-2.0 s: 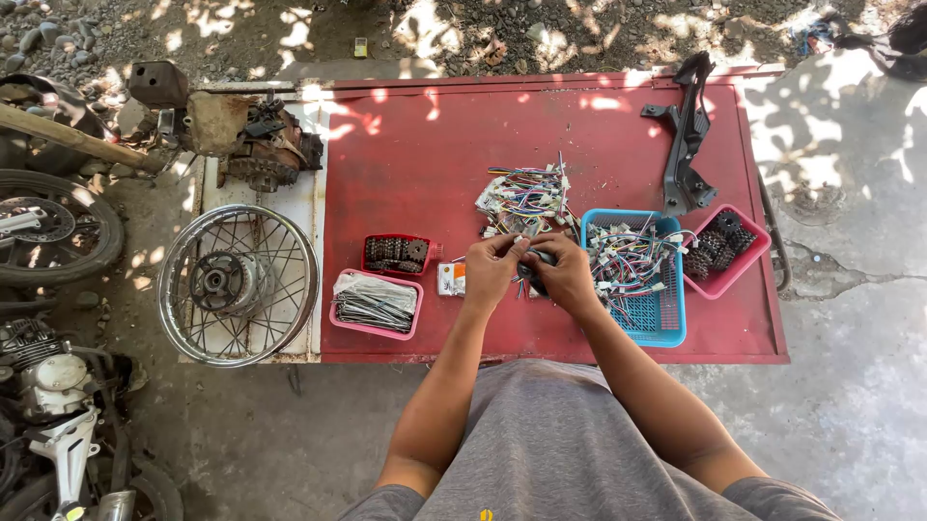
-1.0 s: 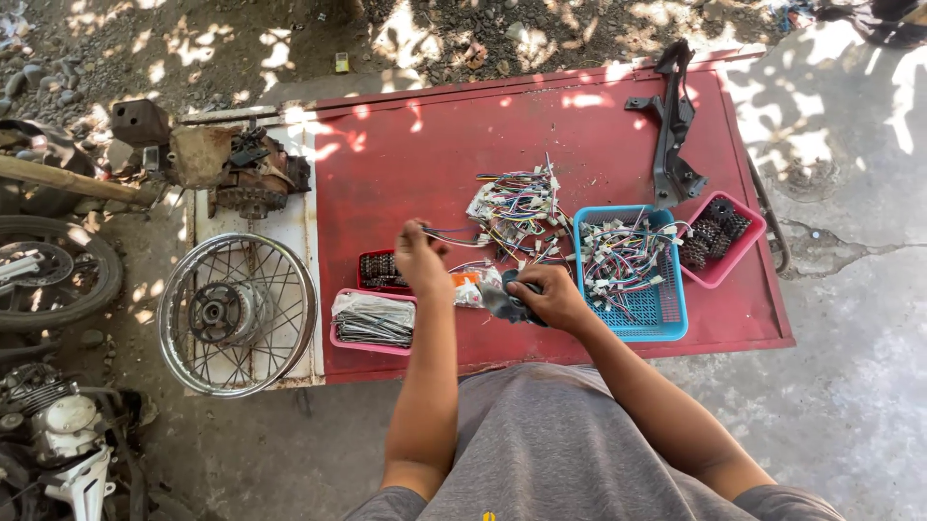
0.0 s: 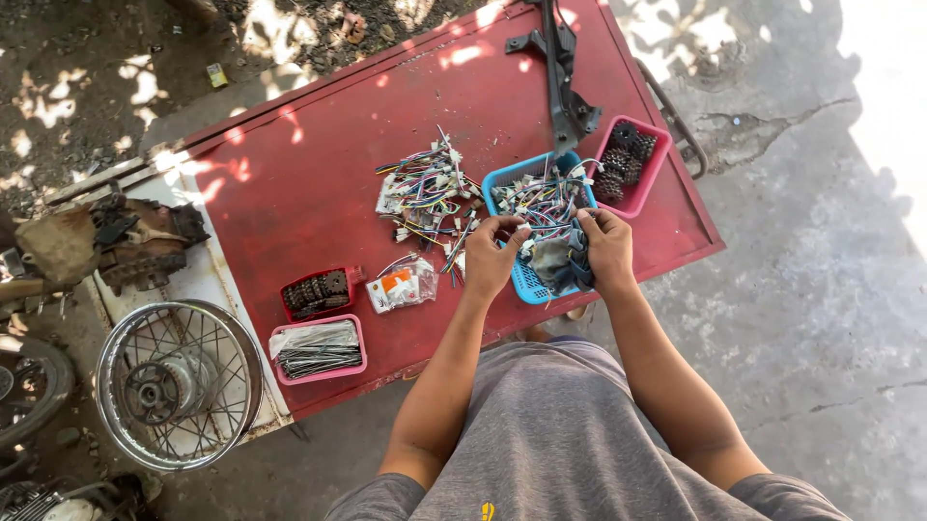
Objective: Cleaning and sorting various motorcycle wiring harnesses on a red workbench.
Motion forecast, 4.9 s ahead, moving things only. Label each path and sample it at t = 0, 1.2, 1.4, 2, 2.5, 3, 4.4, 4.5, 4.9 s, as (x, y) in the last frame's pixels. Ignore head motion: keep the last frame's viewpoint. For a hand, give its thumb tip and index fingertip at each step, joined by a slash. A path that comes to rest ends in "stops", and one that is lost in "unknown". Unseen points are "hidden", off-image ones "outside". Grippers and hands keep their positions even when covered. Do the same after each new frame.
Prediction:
blue-gray cleaning rag: (561, 262) (470, 272) (444, 292) (462, 294) (454, 307) (452, 318) (428, 227) (429, 216) (405, 247)
multicolored wiring harness with white connector: (458, 249) (458, 249) (458, 249) (439, 281) (440, 300) (438, 308) (411, 249) (396, 250) (393, 255)
left hand: (528, 230)/(522, 223) (453, 268)/(460, 261) (424, 287)/(435, 286) (432, 295)/(440, 296) (437, 301)/(433, 296) (437, 305)/(442, 307) (396, 263)/(404, 268) (387, 259)/(398, 269) (392, 265)/(399, 275)
right hand: (582, 211)/(574, 213) (471, 266)/(458, 244) (447, 289)/(426, 278) (452, 280)/(458, 285) (448, 299)/(449, 283) (446, 307)/(443, 300) (426, 211)/(415, 207) (438, 205)/(430, 206) (417, 249)/(390, 229)

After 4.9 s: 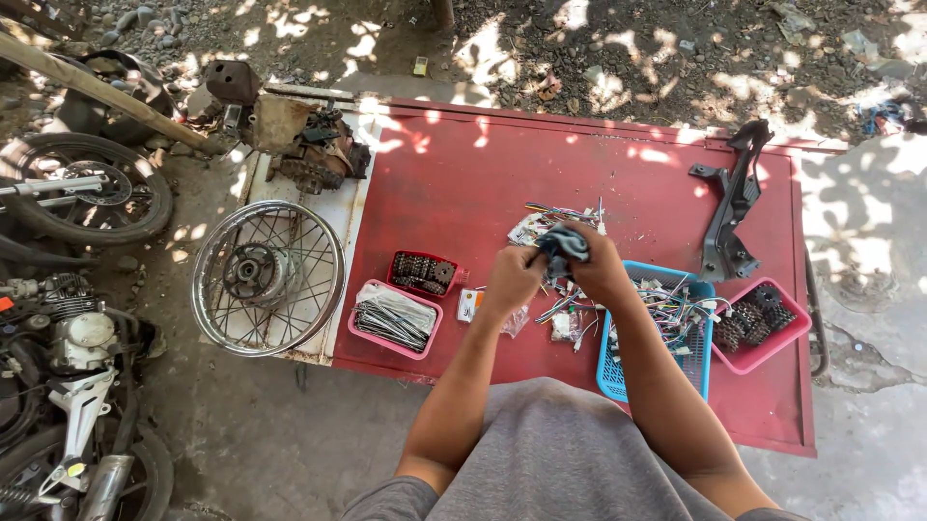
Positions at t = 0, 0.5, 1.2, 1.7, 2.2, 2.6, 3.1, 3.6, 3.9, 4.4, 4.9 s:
blue-gray cleaning rag: (562, 249) (562, 246) (563, 252) (568, 246) (572, 247) (573, 244) (572, 252) (571, 241) (577, 246) (571, 246) (654, 222)
multicolored wiring harness with white connector: (537, 253) (536, 246) (536, 249) (536, 252) (539, 248) (538, 247) (534, 242) (538, 200) (518, 194) (583, 217) (555, 221)
left hand: (545, 255)/(543, 268) (539, 243)/(539, 261) (540, 248)/(539, 258) (549, 252)/(551, 242) (550, 250)/(555, 239) (551, 253)/(555, 240) (548, 247)/(553, 238) (553, 227)/(553, 217) (525, 213)/(537, 218) (554, 224)/(560, 207) (542, 229)/(545, 217)
right hand: (571, 257)/(561, 226) (558, 251)/(559, 228) (557, 258)/(559, 235) (563, 249)/(566, 236) (567, 249)/(570, 233) (570, 245)/(574, 219) (571, 251)/(562, 234) (572, 238)/(572, 218) (577, 240)/(574, 221) (572, 224)/(565, 230) (678, 215)/(661, 200)

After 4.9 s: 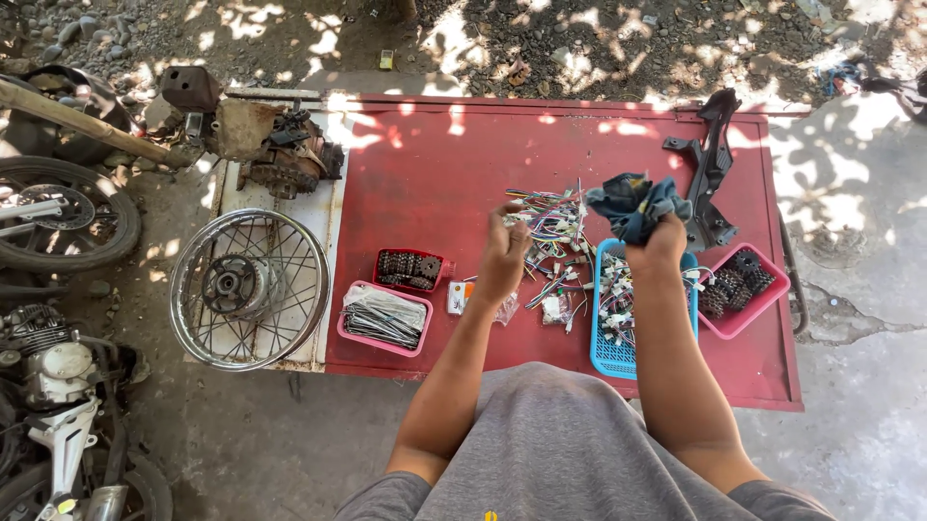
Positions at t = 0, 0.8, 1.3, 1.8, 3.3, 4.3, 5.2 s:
blue-gray cleaning rag: (636, 205) (635, 206) (588, 224) (585, 234) (625, 211) (565, 241) (557, 252)
multicolored wiring harness with white connector: (539, 213) (563, 202) (566, 203) (587, 202) (525, 196) (520, 236) (520, 220)
left hand: (526, 222)/(528, 209) (555, 219)/(545, 208) (566, 225)/(559, 205) (572, 224)/(555, 206) (523, 215)/(519, 212) (542, 214)/(541, 201) (536, 230)/(542, 230)
right hand: (660, 196)/(642, 182) (666, 187)/(644, 181) (586, 214)/(583, 208) (598, 216)/(581, 212) (662, 192)/(644, 186) (566, 223)/(557, 214) (563, 232)/(557, 228)

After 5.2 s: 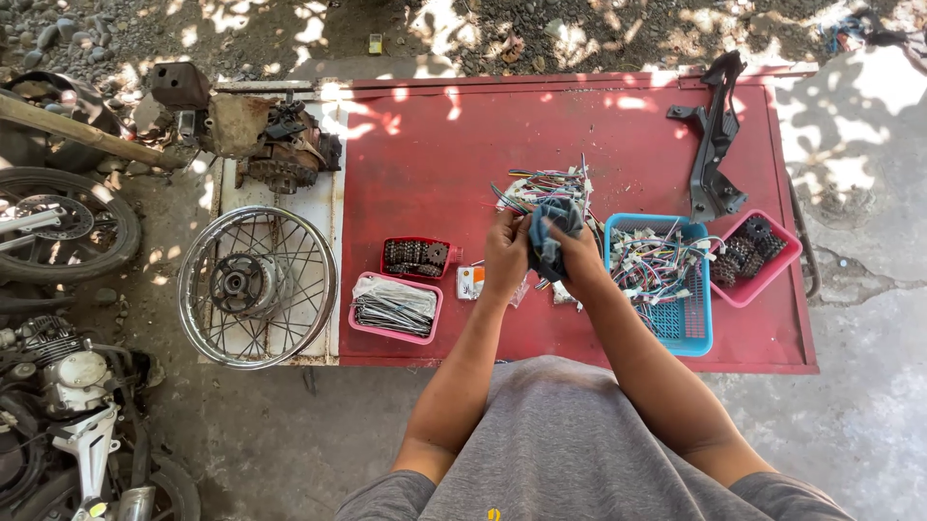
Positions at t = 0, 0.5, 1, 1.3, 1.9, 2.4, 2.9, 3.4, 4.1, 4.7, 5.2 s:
blue-gray cleaning rag: (550, 236) (542, 244) (530, 249) (538, 253) (564, 255) (587, 231) (567, 247) (568, 239) (567, 238) (637, 211) (560, 265)
multicolored wiring harness with white connector: (511, 205) (495, 221) (492, 225) (499, 219) (531, 227) (538, 222) (528, 220) (525, 219) (549, 212) (558, 202) (560, 201)
left hand: (528, 215)/(534, 214) (515, 221)/(526, 225) (512, 230)/(520, 227) (518, 229)/(524, 226) (547, 230)/(554, 222) (556, 226)/(559, 221) (550, 224)/(549, 222) (545, 221)/(548, 222) (554, 227)/(559, 238) (560, 213)/(555, 210) (555, 220)/(559, 214)
right hand: (555, 215)/(549, 212) (530, 242)/(535, 231) (535, 236)/(528, 226) (529, 245)/(532, 236) (561, 237)/(558, 230) (607, 200)/(587, 206) (560, 234)/(564, 222) (571, 215)/(565, 219) (564, 225)/(560, 219) (659, 198)/(645, 189) (565, 232)/(555, 238)

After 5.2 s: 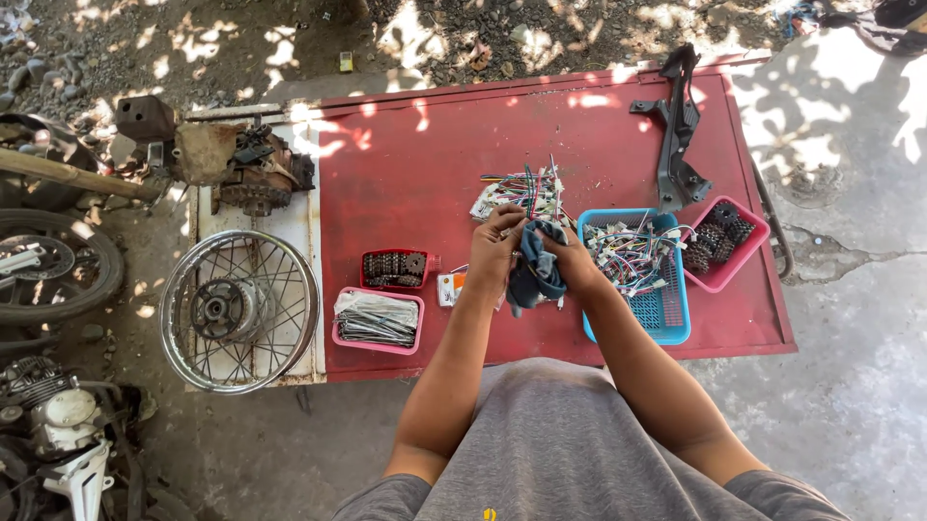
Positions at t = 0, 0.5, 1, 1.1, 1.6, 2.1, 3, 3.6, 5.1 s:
blue-gray cleaning rag: (536, 265) (541, 254) (536, 256) (534, 256) (538, 258) (574, 268) (663, 299) (673, 266) (496, 299)
multicolored wiring harness with white connector: (529, 203) (527, 204) (528, 209) (530, 209) (515, 203) (542, 233) (652, 252) (666, 232) hidden
yellow wiring harness: hidden hidden hidden hidden hidden hidden (517, 228) (517, 228) (485, 268)
left hand: (525, 222)/(529, 216) (531, 225)/(531, 221) (528, 231)/(530, 222) (526, 230)/(528, 224) (521, 225)/(527, 224) (522, 225)/(534, 232) (641, 249)/(635, 252) (646, 243)/(639, 246) (486, 296)/(485, 287)
right hand: (537, 232)/(529, 239) (549, 227)/(540, 223) (544, 231)/(538, 229) (544, 232)/(539, 232) (533, 235)/(530, 233) (598, 230)/(571, 221) (675, 257)/(667, 257) (704, 222)/(682, 221) (492, 286)/(497, 272)

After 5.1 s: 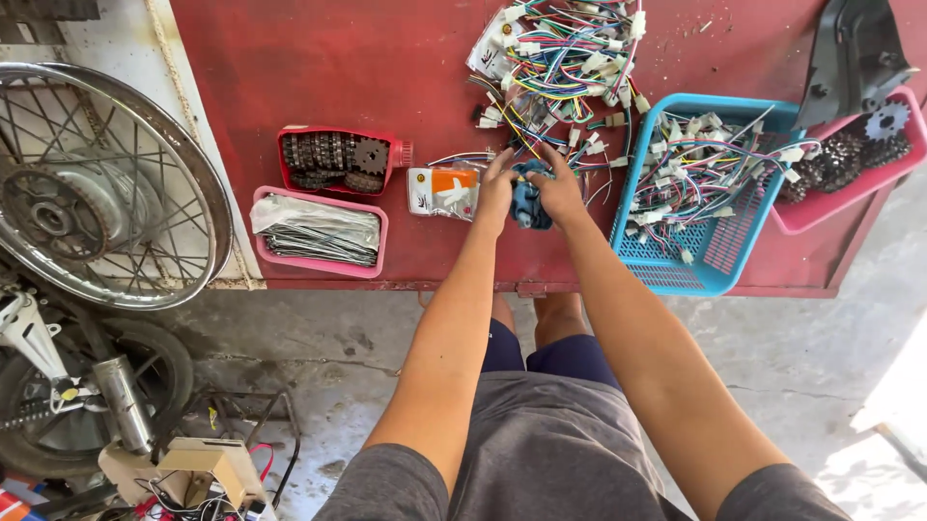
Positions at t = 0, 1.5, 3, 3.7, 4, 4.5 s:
blue-gray cleaning rag: (530, 195) (636, 333) (796, 437) (725, 403) (589, 350) (802, 297)
yellow wiring harness: (521, 137) (611, 382) (880, 515) (426, 333) (811, 382) (318, 326)
left hand: (512, 175)/(513, 151) (615, 324)/(595, 311) (833, 438)/(803, 397) (305, 324)/(325, 278) (572, 314)/(569, 290) (290, 307)/(301, 288)
right hand: (528, 175)/(540, 143) (670, 287)/(652, 261) (816, 421)/(804, 380) (737, 388)/(735, 353) (664, 341)/(629, 308) outside/(894, 260)

